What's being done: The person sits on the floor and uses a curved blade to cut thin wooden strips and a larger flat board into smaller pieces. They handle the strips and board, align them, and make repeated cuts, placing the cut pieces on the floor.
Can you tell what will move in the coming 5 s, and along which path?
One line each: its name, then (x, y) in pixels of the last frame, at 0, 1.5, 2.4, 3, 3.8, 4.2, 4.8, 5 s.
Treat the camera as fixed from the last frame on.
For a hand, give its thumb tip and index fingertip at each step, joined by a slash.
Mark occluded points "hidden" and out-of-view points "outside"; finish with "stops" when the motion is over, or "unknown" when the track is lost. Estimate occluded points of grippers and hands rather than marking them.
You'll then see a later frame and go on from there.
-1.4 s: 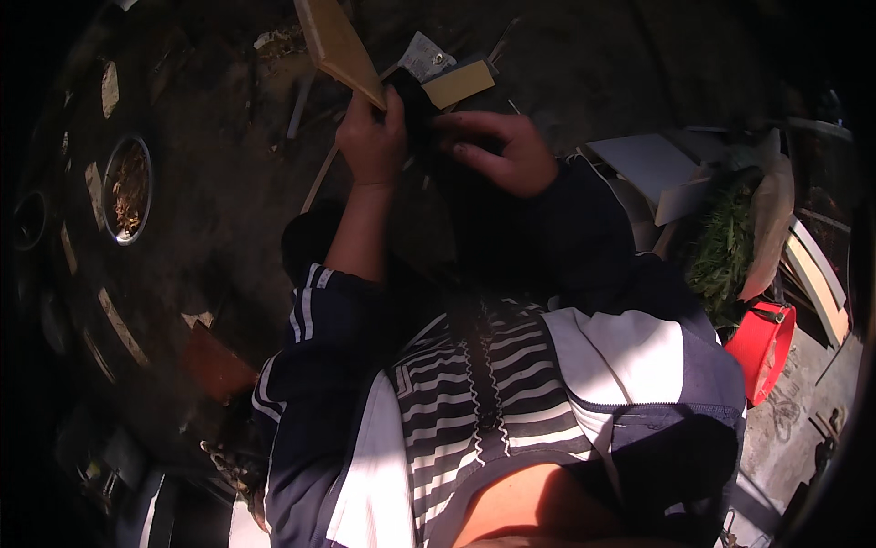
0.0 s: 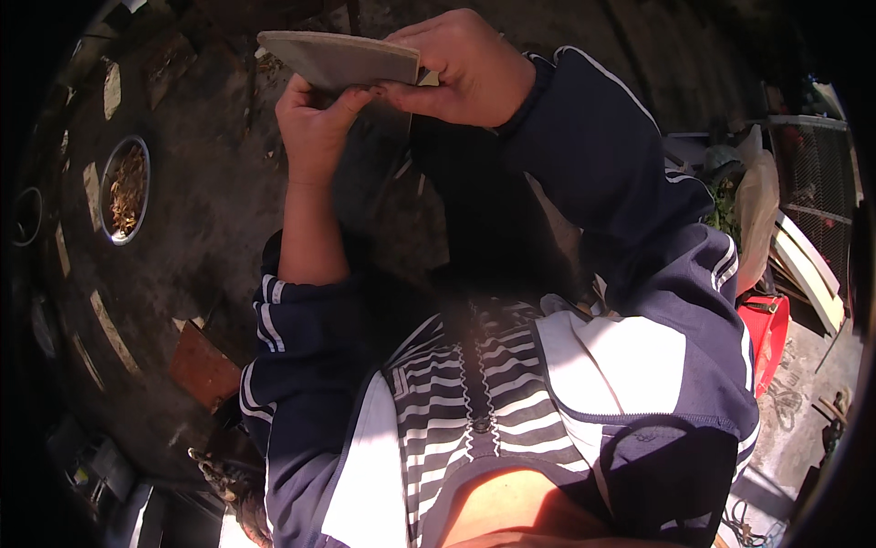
long flat board with yellow and grey faces: (345, 63) (380, 242) (456, 237) (506, 153) (261, 138) (294, 205) (424, 261) (430, 242)
left hand: (368, 86)/(346, 65) (304, 362)/(296, 329) (357, 320)/(389, 292) (487, 116)/(500, 68) (131, 145)/(116, 171) (178, 282)/(177, 289) (403, 345)/(404, 352) (410, 362)/(419, 363)
right hand: (387, 101)/(366, 80) (391, 302)/(363, 294) (431, 296)/(403, 279) (423, 271)/(399, 252) (428, 271)/(404, 252) (447, 286)/(423, 268) (454, 231)/(451, 186) (419, 272)/(398, 245)

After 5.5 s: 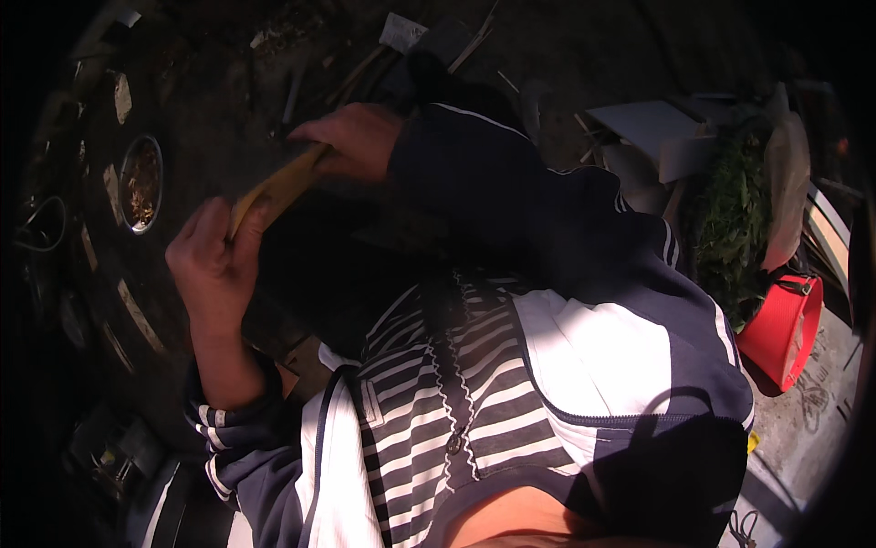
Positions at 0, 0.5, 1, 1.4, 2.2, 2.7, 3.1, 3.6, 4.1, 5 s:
long flat board with yellow and grey faces: (290, 178) (274, 179) (271, 186) (279, 201) (284, 207) (297, 201) (287, 219) (289, 210) (278, 183) (314, 210)
left hand: (244, 203)/(226, 223) (177, 257)/(181, 254) (181, 247)/(169, 232) (191, 271)/(191, 245) (219, 283)/(214, 287) (209, 285)/(212, 289) (201, 307)/(204, 310) (184, 290)/(165, 272) (151, 249)/(146, 216) (234, 331)/(229, 324)
right hand: (326, 170)/(299, 141) (366, 196)/(341, 152) (295, 187)/(272, 174) (308, 185)/(275, 185) (316, 205)/(287, 196) (312, 202)/(277, 175) (308, 213)/(274, 191) (337, 216)/(292, 178) (336, 167)/(286, 149) (338, 203)/(312, 196)

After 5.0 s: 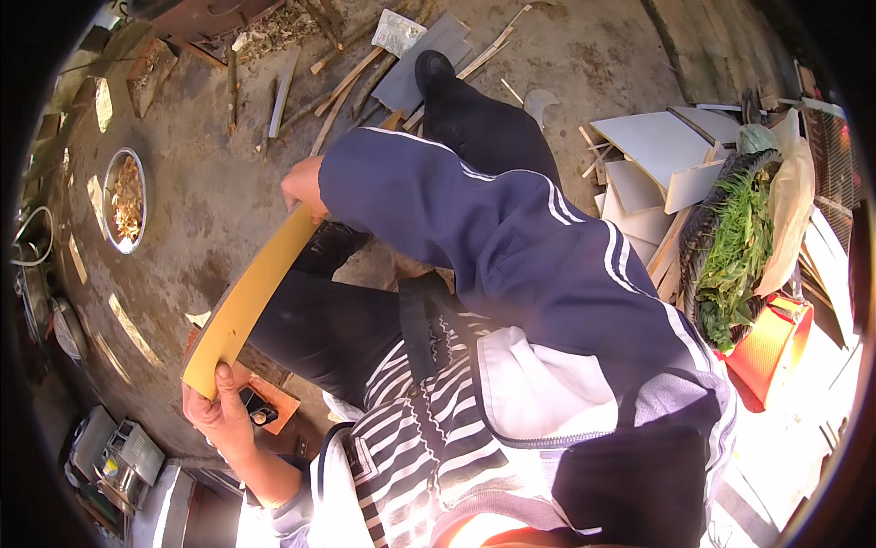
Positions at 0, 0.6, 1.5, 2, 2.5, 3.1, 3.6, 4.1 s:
long flat board with yellow and grey faces: (292, 233) (284, 240) (286, 236) (268, 220) (283, 230) (256, 205) (276, 233) (271, 226)
left hand: (219, 365)/(214, 355) (197, 379)/(197, 346) (193, 367)/(211, 388) (161, 399)/(194, 399) (175, 346)/(161, 335) (148, 331)/(158, 309) (180, 356)/(171, 342) (159, 357)/(164, 329)
right hand: (317, 219)/(292, 211) (313, 225)/(288, 225) (310, 227)/(275, 205) (296, 204)/(275, 202) (306, 244)/(268, 191) (289, 194)/(273, 184) (304, 247)/(259, 200) (303, 211)/(281, 212)

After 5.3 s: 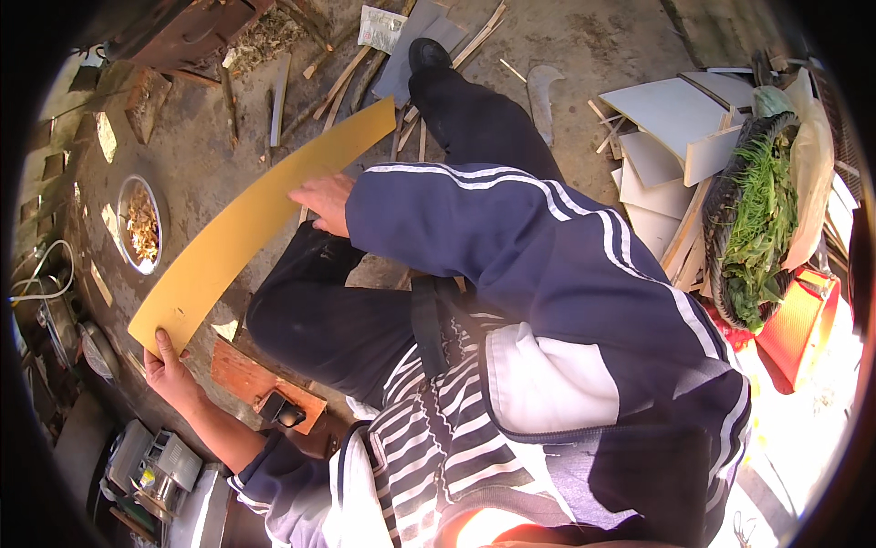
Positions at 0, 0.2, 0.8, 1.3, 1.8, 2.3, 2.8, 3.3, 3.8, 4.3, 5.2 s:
long flat board with yellow and grey faces: (264, 205) (238, 207) (305, 242) (274, 240) (303, 231) (304, 249) (303, 262) (300, 253) (312, 277) (336, 275) (283, 273)
left hand: (158, 331)/(160, 325) (141, 316)/(136, 305) (242, 398)/(232, 373) (235, 388)/(206, 334) (229, 377)/(225, 361) (260, 388)/(246, 381) (272, 411)/(263, 402) (212, 424)/(213, 363) (304, 408)/(282, 364) (322, 432)/(335, 404) (206, 424)/(211, 355)
right hand: (315, 221)/(289, 195) (317, 224)/(294, 186) (365, 221)/(343, 183) (332, 213)/(310, 189) (360, 201)/(350, 175) (343, 216)/(283, 149) (316, 276)/(295, 247) (317, 255)/(284, 247) (334, 269)/(292, 245) (349, 269)/(323, 242) (300, 272)/(275, 253)

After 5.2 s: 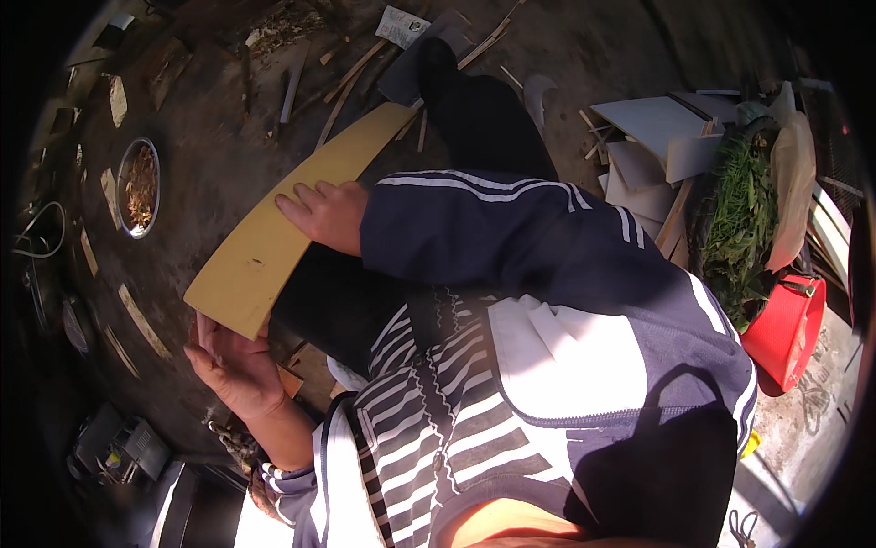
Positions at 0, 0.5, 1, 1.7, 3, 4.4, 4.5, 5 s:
long flat board with yellow and grey faces: (294, 208) (282, 206) (268, 173) (317, 124) (341, 123) (356, 115) (348, 114) (298, 116)
left hand: (185, 350)/(205, 283) (232, 305)/(223, 281) (186, 288)/(184, 271) (237, 178)/(237, 166) (270, 167)/(262, 167) (294, 145)/(300, 141) (277, 147)/(285, 140) (213, 206)/(217, 188)
right hand: (307, 218)/(286, 196) (346, 238)/(306, 215) (371, 232)/(332, 212) (406, 236)/(362, 211) (417, 272)/(378, 249) (413, 257)/(386, 241) (419, 251)/(390, 234) (459, 228)/(434, 201)

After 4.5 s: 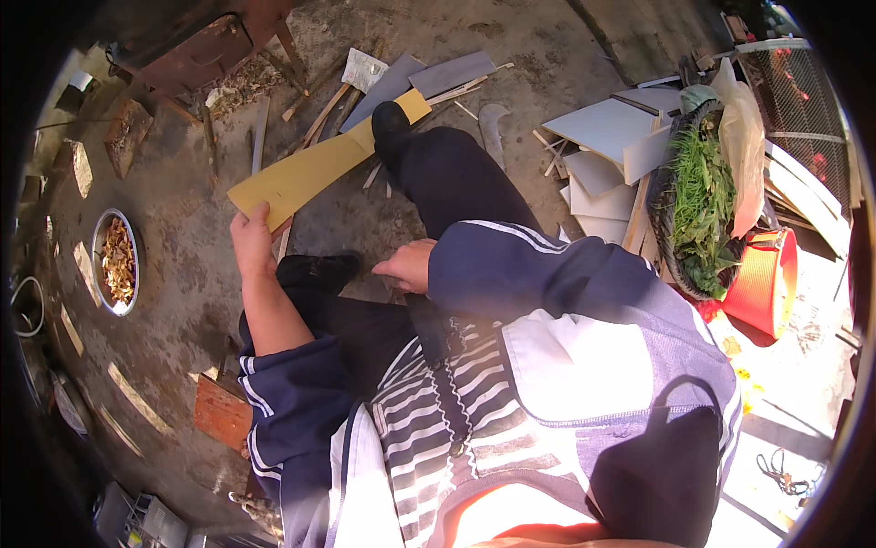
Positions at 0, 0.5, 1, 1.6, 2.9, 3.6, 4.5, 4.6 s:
long flat board with yellow and grey faces: (323, 164) (281, 171) (305, 192) (335, 132) (272, 172) (236, 202) (230, 186) (228, 182)
curved billhook blade with metal handle: (491, 137) hidden hidden hidden hidden (493, 156) (503, 162) (507, 164)
left hand: (262, 202)/(266, 194) (210, 263)/(210, 246) (207, 368)/(202, 342) (275, 346)/(275, 320) (187, 340)/(174, 313) (113, 306)/(110, 295) (133, 231)/(125, 231) (150, 210)/(138, 212)
right hand: (405, 282)/(376, 271) (439, 256)/(413, 235) (484, 108)/(488, 57) (407, 65)/(415, 72) (457, 76)/(465, 38) (510, 215)/(520, 198) (509, 209)/(517, 196) (515, 214)/(521, 199)

